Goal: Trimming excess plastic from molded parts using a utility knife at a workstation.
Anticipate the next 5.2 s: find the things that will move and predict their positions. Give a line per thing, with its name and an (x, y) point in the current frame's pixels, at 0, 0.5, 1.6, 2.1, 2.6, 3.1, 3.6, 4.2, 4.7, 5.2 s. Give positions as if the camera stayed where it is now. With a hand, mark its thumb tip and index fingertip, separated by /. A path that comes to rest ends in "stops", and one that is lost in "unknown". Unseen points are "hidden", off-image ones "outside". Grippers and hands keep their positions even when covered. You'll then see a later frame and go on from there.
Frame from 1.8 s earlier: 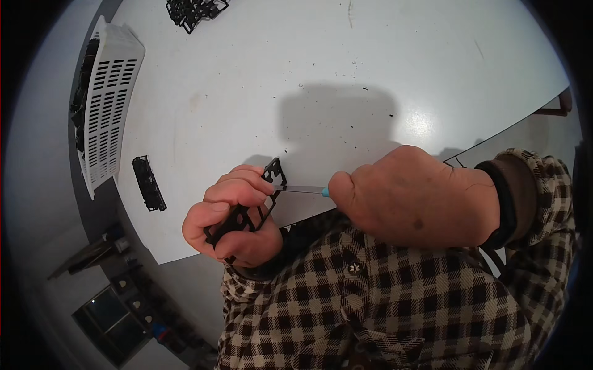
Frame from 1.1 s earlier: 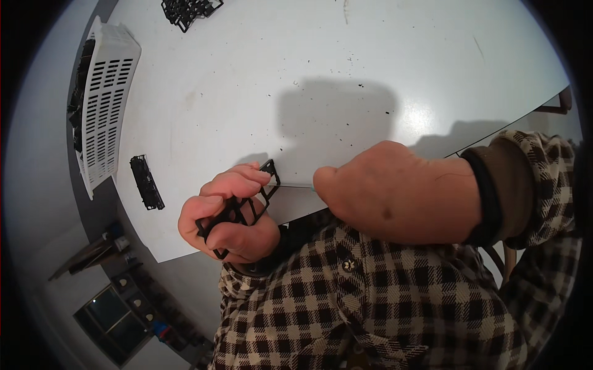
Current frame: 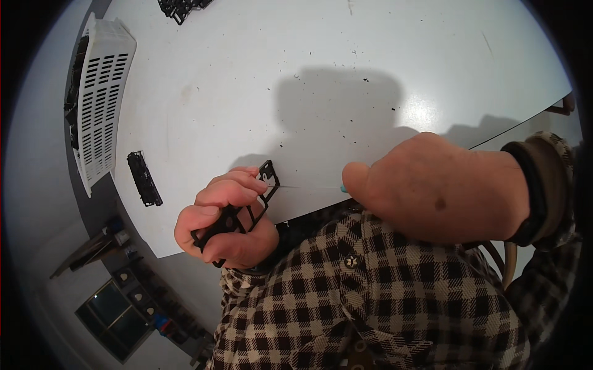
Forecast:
knife with turquoise handle: (343, 189) (328, 188) (318, 188) (326, 190) (319, 187) (311, 182) (320, 187) (305, 190) (294, 188) (292, 187)
left hand: (211, 271)/(203, 202) (219, 277)/(212, 211) (216, 276)/(211, 209) (210, 275)/(203, 208) (212, 269)/(205, 204) (214, 262)/(213, 191) (208, 267)/(206, 201) (207, 262)/(211, 192) (211, 266)/(211, 192) (210, 259)/(215, 186)
right hand: (400, 199)/(392, 188) (387, 188)/(382, 181) (373, 188)/(365, 183) (383, 188)/(379, 181) (381, 188)/(378, 182) (368, 179)/(367, 169) (378, 193)/(372, 187) (357, 200)/(355, 190) (366, 206)/(356, 199) (345, 203)/(337, 196)

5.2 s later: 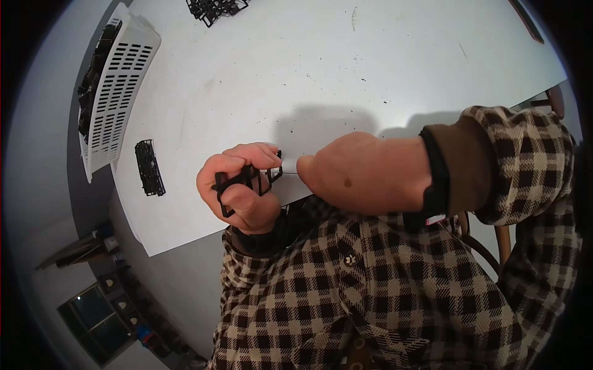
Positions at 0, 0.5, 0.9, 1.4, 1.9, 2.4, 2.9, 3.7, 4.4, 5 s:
black molded plastic frame: (250, 178) (243, 177) (249, 178) (247, 182) (247, 182) (250, 183) (260, 179) (265, 177) stops
knife with turquoise handle: (296, 173) (309, 164) (310, 163) (333, 167) (332, 165) (333, 168) (317, 167) (311, 162) (305, 172) (335, 159)
left hand: (225, 208)/(234, 153) (214, 196)/(222, 148) (215, 208)/(223, 156) (202, 217)/(214, 169) (204, 220)/(215, 173) (211, 224)/(223, 172) (243, 221)/(247, 173) (246, 216)/(255, 173) (243, 225)/(253, 179) (239, 217)/(251, 175)
right hand: (344, 188)/(337, 183) (348, 174)/(347, 166) (345, 176)/(347, 170) (374, 171)/(373, 167) (365, 169)/(366, 167) (370, 170)/(368, 165) (363, 165)/(360, 160) (351, 171)/(354, 164) (366, 179)/(366, 171) (378, 153)/(378, 150)

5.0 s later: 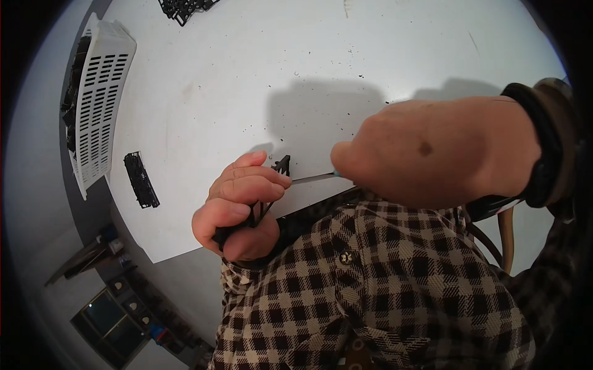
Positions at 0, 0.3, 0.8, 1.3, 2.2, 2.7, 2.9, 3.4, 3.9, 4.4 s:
black molded plastic frame: (257, 209) (260, 206) (268, 212) (261, 208) (251, 184) (267, 169) (275, 142) (286, 101) (305, 104) (309, 100)
knife with turquoise handle: (335, 174) (340, 177) (331, 176) (357, 168) (353, 122) (328, 159) (332, 126) (310, 143) (370, 132) (399, 156)
left hand: (233, 256)/(241, 203) (231, 264)/(239, 200) (249, 267)/(248, 209) (228, 258)/(230, 189) (162, 208)/(185, 166) (186, 158)/(214, 131) (229, 126)/(216, 118) (305, 159)/(287, 132) (285, 161)/(273, 147) (278, 150)/(268, 143)
right hand: (383, 167)/(383, 163) (400, 170)/(400, 166) (405, 168)/(388, 157) (387, 175)/(392, 162) (363, 161)/(380, 154) (341, 187)/(351, 183) (345, 149)/(350, 145) (330, 158)/(340, 150) (376, 158)/(376, 151) (408, 178)/(404, 161)

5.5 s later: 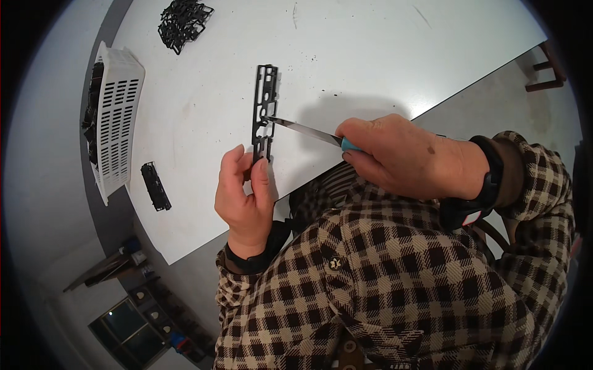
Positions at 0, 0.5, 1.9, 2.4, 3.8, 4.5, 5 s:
black molded plastic frame: (264, 117) (270, 120) (255, 126) (249, 122) (240, 124) stops
knife with turquoise handle: (342, 142) (335, 151) (322, 168) (303, 167) (295, 159) (299, 166) (302, 168)
left hand: (261, 162)/(249, 152) (251, 165)/(249, 162) (263, 174)/(260, 178) (256, 169)/(256, 176) (248, 171)/(247, 185) (252, 169)/(250, 179) (251, 167)/(250, 180)
right hand: (354, 157)/(358, 146) (364, 172)/(363, 158) (378, 180)/(370, 168) (380, 195)/(363, 174) (355, 177)/(342, 160) (354, 193)/(341, 174) (343, 187)/(341, 177)

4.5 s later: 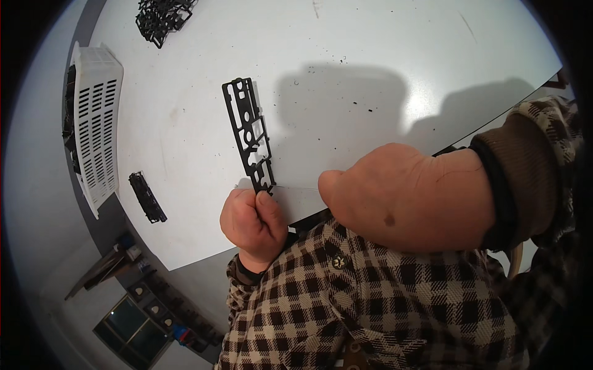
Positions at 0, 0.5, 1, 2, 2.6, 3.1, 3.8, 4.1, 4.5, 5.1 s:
black molded plastic frame: (249, 137) (247, 133) (246, 129) (248, 127) (257, 125) (259, 125) (191, 139) (155, 116) (158, 64) (187, 62)
knife with turquoise handle: (319, 190) (323, 193) (320, 156) (332, 159) (328, 177) (329, 175) (282, 91) (111, 27) (166, 19) (197, 34)
left hand: (261, 189)/(259, 200) (259, 187)/(259, 201) (249, 172)/(252, 184) (251, 175)/(255, 187) (254, 177)/(256, 191) (257, 179)/(258, 191) (203, 195)/(217, 196) (164, 172)/(180, 159) (160, 107)/(154, 94) (183, 109)/(176, 84)
right hand: (382, 221)/(368, 200) (370, 214)/(367, 202) (340, 162)/(353, 143) (361, 166)/(363, 156) (355, 183)/(365, 173) (371, 180)/(385, 178) (310, 166)/(312, 130) (113, 93)/(151, 57) (160, 54)/(171, 42) (194, 62)/(193, 50)

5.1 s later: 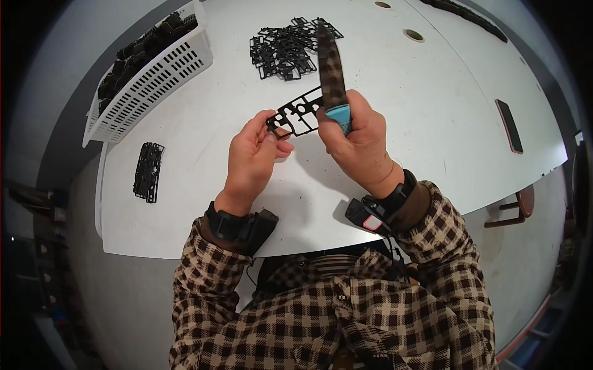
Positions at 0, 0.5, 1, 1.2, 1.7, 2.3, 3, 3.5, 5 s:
black molded plastic frame: (308, 111) (299, 115) (299, 108) (272, 100) (278, 112) (280, 114) (281, 114) (278, 113) (266, 127)
knife with turquoise handle: (336, 107) (343, 106) (345, 93) (330, 99) (307, 136) (308, 141) (305, 156) (309, 144) (251, 159)
left hand: (273, 133)/(275, 114) (271, 130)/(274, 116) (261, 130)/(265, 126) (252, 124)/(252, 122) (260, 138)/(259, 139) (263, 140)/(261, 143) (264, 141)/(262, 144) (261, 140)/(260, 144) (260, 132)/(275, 123)
right hand: (322, 117)/(329, 112) (320, 114)/(325, 114) (331, 99)/(334, 95) (332, 105)/(332, 84) (343, 152)/(310, 129) (333, 164)/(304, 141) (339, 170)/(313, 147) (341, 168)/(317, 144) (256, 164)/(276, 161)

